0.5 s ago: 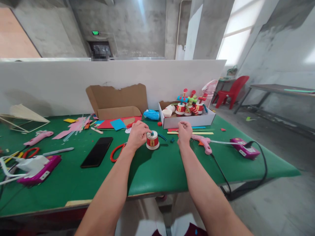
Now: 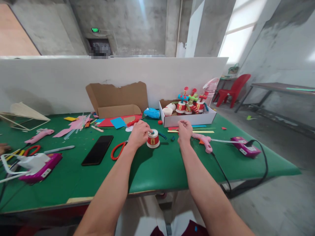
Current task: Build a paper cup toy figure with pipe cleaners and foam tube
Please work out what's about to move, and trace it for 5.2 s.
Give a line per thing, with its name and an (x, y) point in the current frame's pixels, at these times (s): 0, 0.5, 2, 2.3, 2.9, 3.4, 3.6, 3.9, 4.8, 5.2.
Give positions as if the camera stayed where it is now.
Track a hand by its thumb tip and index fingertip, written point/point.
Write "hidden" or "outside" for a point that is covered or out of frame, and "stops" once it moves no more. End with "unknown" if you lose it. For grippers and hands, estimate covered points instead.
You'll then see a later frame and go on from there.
left hand: (146, 131)/(153, 133) (146, 131)/(153, 133) (146, 130)/(152, 133) (146, 131)/(153, 133) (143, 128)/(151, 126) stops
right hand: (179, 121)/(180, 121) (178, 121)/(180, 122) (177, 122)/(179, 122) (177, 122)/(178, 122) (174, 122)/(176, 122) (163, 131)/(163, 130) (161, 133)/(162, 132) (161, 134)/(162, 133) (167, 123)/(168, 123) (160, 133)/(159, 131)

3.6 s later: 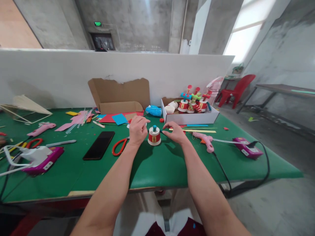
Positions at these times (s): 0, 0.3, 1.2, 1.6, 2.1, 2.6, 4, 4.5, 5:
left hand: (143, 124)/(150, 123) (143, 124)/(151, 124) (144, 124)/(151, 125) (144, 124)/(151, 125) (144, 125)/(151, 125) (144, 125)/(151, 125) (156, 125)/(156, 124) stops
right hand: (163, 131)/(164, 130) (163, 132)/(163, 131) (170, 121)/(170, 121) (162, 131)/(161, 129) (162, 131)/(161, 130) (165, 123)/(166, 125) (155, 130)/(154, 126) (155, 131)/(155, 129) (155, 130)/(154, 129)

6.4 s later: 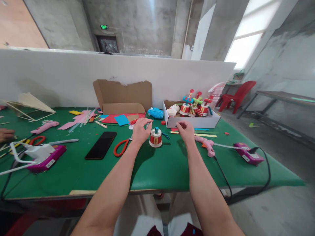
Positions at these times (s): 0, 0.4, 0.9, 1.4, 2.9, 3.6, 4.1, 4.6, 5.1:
small teal pipe cleaner coil: (172, 130) (170, 123) (169, 124) (166, 126) (174, 122) (187, 121) (175, 122) (164, 127) (173, 122)
left hand: (151, 123)/(154, 122) (152, 123)/(155, 122) (154, 124)/(157, 123) (162, 130)/(161, 127) (150, 119)/(149, 120) (161, 128)/(158, 134) (169, 147)/(171, 146) (165, 132)/(160, 133) (163, 135)/(164, 134)
right hand: (176, 124)/(176, 125) (169, 125)/(169, 121) (169, 125)/(169, 123) (167, 127)/(167, 124) (175, 121)/(175, 120) (188, 119)/(190, 121) (175, 122)/(174, 119) (165, 129)/(164, 125) (173, 122)/(175, 119)

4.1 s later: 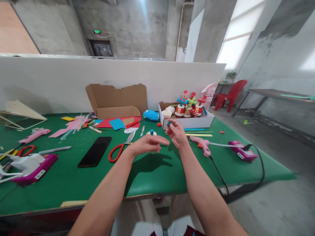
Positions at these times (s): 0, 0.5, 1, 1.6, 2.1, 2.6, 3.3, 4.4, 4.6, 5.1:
small teal pipe cleaner coil: (168, 123) (158, 129) (167, 123) (165, 124) (165, 124) (165, 125) (169, 123) (167, 124) stops
left hand: (164, 149)/(166, 148) (160, 134)/(155, 135) (157, 137)/(158, 137) (164, 165)/(173, 164) (163, 198)/(173, 191) unknown
right hand: (169, 124)/(169, 120) (159, 131)/(159, 127) (168, 124)/(169, 121) (166, 124)/(167, 122) (165, 124)/(166, 123) (165, 125)/(165, 123) (169, 122)/(171, 122) stops

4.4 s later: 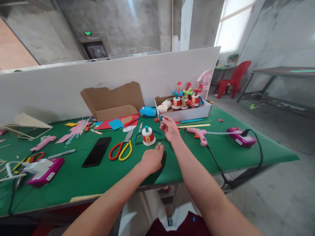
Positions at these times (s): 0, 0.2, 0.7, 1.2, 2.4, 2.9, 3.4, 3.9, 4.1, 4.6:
left hand: (156, 159)/(162, 148) (159, 154)/(163, 145) (158, 156)/(162, 147) (154, 152)/(161, 144) (162, 208)/(172, 186) (169, 198)/(176, 192) (153, 171)/(152, 153) (148, 153)/(146, 145) (148, 154)/(153, 151) (158, 176)/(166, 167)

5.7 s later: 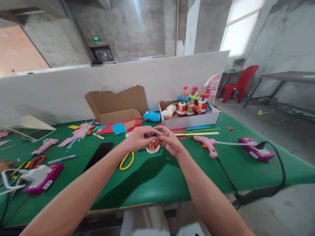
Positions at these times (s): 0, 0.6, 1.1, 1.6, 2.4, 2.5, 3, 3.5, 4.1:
red and white paper cup figure: (153, 146) (153, 146) (154, 137) (151, 131) stops
blue paper sheet: (119, 128) (119, 128) (119, 128) (119, 128) (119, 127) (119, 127) (155, 125) (169, 132) (163, 129)
left hand: (156, 135)/(158, 132) (153, 125)/(153, 123) (155, 140)/(158, 123) (142, 123)/(142, 113) (120, 133)/(120, 130) (118, 133)/(119, 130) (150, 142)/(152, 141) (165, 149)/(169, 148) (157, 136)/(153, 141)
right hand: (157, 135)/(156, 128) (164, 125)/(166, 128) (165, 126)/(166, 129) (164, 127)/(164, 129) (147, 148)/(148, 151) (147, 147)/(148, 150) (164, 123)/(152, 131) unknown

